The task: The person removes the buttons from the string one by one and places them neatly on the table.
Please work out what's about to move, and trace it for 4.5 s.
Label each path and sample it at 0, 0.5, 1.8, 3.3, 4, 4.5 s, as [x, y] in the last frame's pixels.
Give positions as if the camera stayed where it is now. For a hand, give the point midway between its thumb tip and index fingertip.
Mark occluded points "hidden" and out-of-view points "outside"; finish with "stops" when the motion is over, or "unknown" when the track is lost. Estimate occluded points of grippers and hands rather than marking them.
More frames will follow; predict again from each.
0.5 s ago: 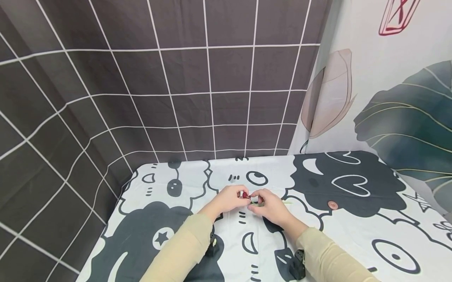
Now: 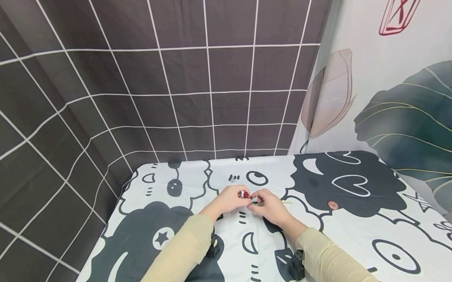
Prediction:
light green string with red buttons: [248, 198] [248, 198] [251, 201] [254, 200] [258, 199] [260, 199]
dark magenta button: hidden hidden [257, 201] [274, 197] [282, 196] [286, 196]
right hand: [253, 203] [254, 203] [259, 204] [276, 201] [285, 201] [289, 200]

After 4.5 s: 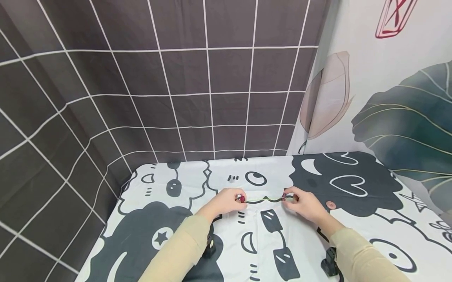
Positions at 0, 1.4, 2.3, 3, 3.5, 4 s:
dark magenta button: [285, 196] [299, 195] [312, 193] [318, 195] [322, 195] [330, 196]
right hand: [288, 200] [303, 198] [315, 197] [322, 199] [326, 199] [335, 200]

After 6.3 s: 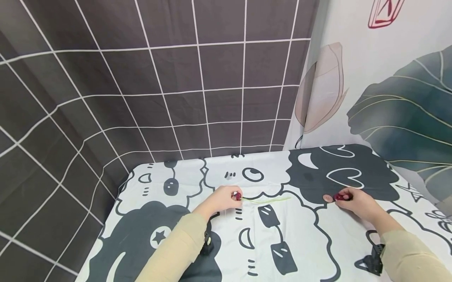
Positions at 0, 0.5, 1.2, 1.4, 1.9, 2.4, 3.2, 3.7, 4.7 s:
light green string with red buttons: [258, 201] [258, 201] [258, 201] [259, 201] [258, 201] [258, 202] [254, 201] [249, 200] [246, 199]
right hand: [343, 200] [332, 185] [294, 189] [291, 191] [280, 195] [274, 198] [262, 199] [255, 199] [249, 199]

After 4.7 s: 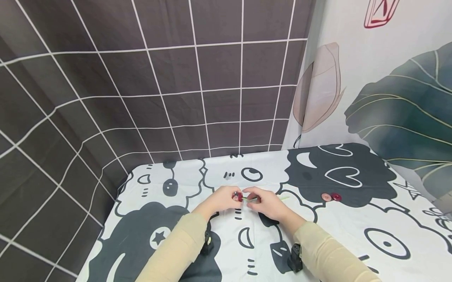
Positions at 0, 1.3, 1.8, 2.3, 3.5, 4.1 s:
dark red button: hidden [241, 198] [242, 198] [246, 198] [253, 196] [260, 194]
right hand: [248, 199] [243, 201] [244, 202] [248, 201] [255, 200] [263, 198]

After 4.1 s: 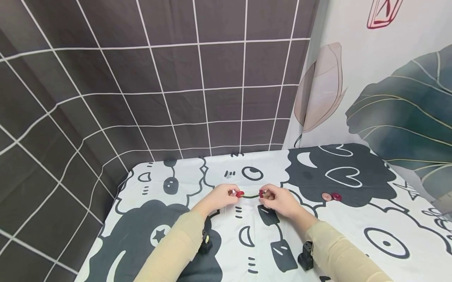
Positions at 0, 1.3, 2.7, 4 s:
light green string with red buttons: [249, 195] [254, 194] [258, 195] [260, 194]
dark red button: [261, 193] [272, 191] [285, 190] [295, 188]
right hand: [263, 197] [274, 196] [288, 195] [299, 192]

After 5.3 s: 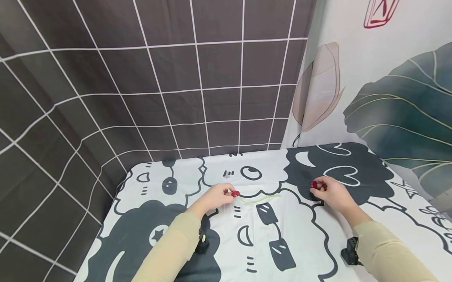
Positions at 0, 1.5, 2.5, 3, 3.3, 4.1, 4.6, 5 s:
dark red button: [314, 185] [342, 189] [346, 193] stops
right hand: [317, 188] [347, 193] [351, 198] [351, 199] [352, 197] [354, 191] [343, 187] [327, 186]

